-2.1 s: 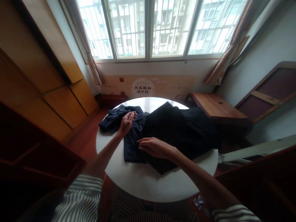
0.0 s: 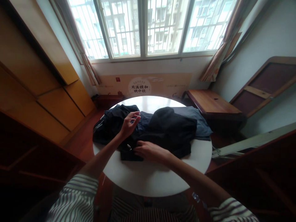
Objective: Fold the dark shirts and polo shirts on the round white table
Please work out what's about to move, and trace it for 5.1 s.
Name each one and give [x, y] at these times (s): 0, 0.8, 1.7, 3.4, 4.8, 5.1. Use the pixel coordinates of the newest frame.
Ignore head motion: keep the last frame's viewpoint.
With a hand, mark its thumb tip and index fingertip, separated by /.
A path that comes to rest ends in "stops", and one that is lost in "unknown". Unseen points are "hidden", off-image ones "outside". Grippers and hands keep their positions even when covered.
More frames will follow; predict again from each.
black polo shirt: [169, 131] [161, 134] [135, 100] [144, 133] hidden [142, 132]
gray garment with drawstring: [198, 120] [198, 120] [198, 120] [198, 120] hidden [119, 117]
left hand: [141, 119]/[142, 115] [133, 104]/[136, 101] [98, 74]/[105, 74] [106, 123]/[102, 129] unknown
right hand: [138, 152]/[138, 153] [178, 127]/[177, 129] [195, 125]/[193, 123] [158, 137]/[156, 131] unknown

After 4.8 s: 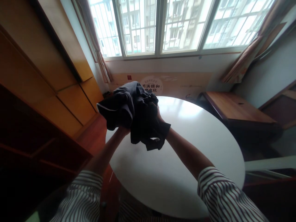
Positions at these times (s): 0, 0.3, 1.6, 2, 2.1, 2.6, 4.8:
black polo shirt: hidden [155, 136] [135, 113] [135, 106] [132, 107] [131, 108] [137, 91]

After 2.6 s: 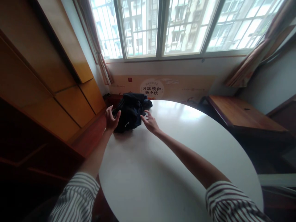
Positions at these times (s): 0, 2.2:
black polo shirt: [129, 113] [134, 95]
left hand: [120, 112]/[115, 107] [115, 53]/[117, 54]
right hand: [141, 115]/[143, 112] [159, 145]/[160, 149]

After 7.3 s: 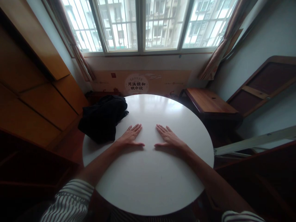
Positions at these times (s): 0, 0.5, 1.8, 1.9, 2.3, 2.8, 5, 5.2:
black polo shirt: [101, 121] [101, 121] [101, 121] [100, 120] [109, 106] [154, 132] [146, 144] [147, 147]
left hand: [144, 146]/[143, 128] [144, 146]/[143, 127] [126, 109]/[123, 113] [121, 106]/[118, 107] [101, 73]/[104, 77] [161, 151]/[162, 151] [127, 124]/[121, 126] [131, 125]/[123, 122]
right hand: [155, 146]/[155, 127] [155, 146]/[155, 127] [163, 131]/[169, 139] [163, 131]/[170, 138] [163, 130]/[170, 138] [172, 123]/[164, 120] unknown

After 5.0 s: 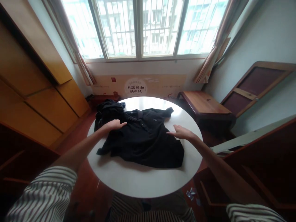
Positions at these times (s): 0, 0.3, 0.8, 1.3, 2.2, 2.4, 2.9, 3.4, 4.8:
black polo shirt: [143, 141] [144, 141] [145, 145] [144, 132] [149, 123] [149, 122] [146, 119] [146, 121] [155, 148]
left hand: [126, 123]/[121, 125] [130, 124]/[123, 122] [134, 116]/[134, 113] [129, 97]/[129, 95] [138, 151]/[143, 151] [140, 144]/[140, 143] [132, 125]/[131, 124] [115, 135]/[113, 134] [149, 115]/[145, 109]

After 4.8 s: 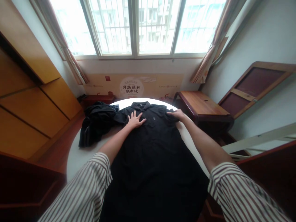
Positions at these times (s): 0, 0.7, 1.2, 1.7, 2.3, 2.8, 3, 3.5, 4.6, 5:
black polo shirt: [153, 157] [160, 157] [155, 148] [153, 148] [153, 152] [153, 148] [152, 148] [153, 152] [150, 157] [150, 157]
left hand: [146, 119]/[142, 113] [149, 115]/[145, 110] [123, 120]/[119, 130] [118, 100]/[116, 98] [126, 213]/[133, 201] [111, 193]/[121, 190] [113, 197]/[122, 193] [103, 210]/[115, 205] [136, 127]/[134, 121] [129, 139]/[126, 129]
right hand: [168, 113]/[172, 113] [169, 111]/[171, 107] [133, 185]/[128, 160] [132, 202]/[125, 169] outside/[172, 190] [164, 200]/[155, 190] [190, 193]/[175, 184] [230, 201]/[218, 202] [155, 134]/[154, 128] [169, 165]/[164, 149]

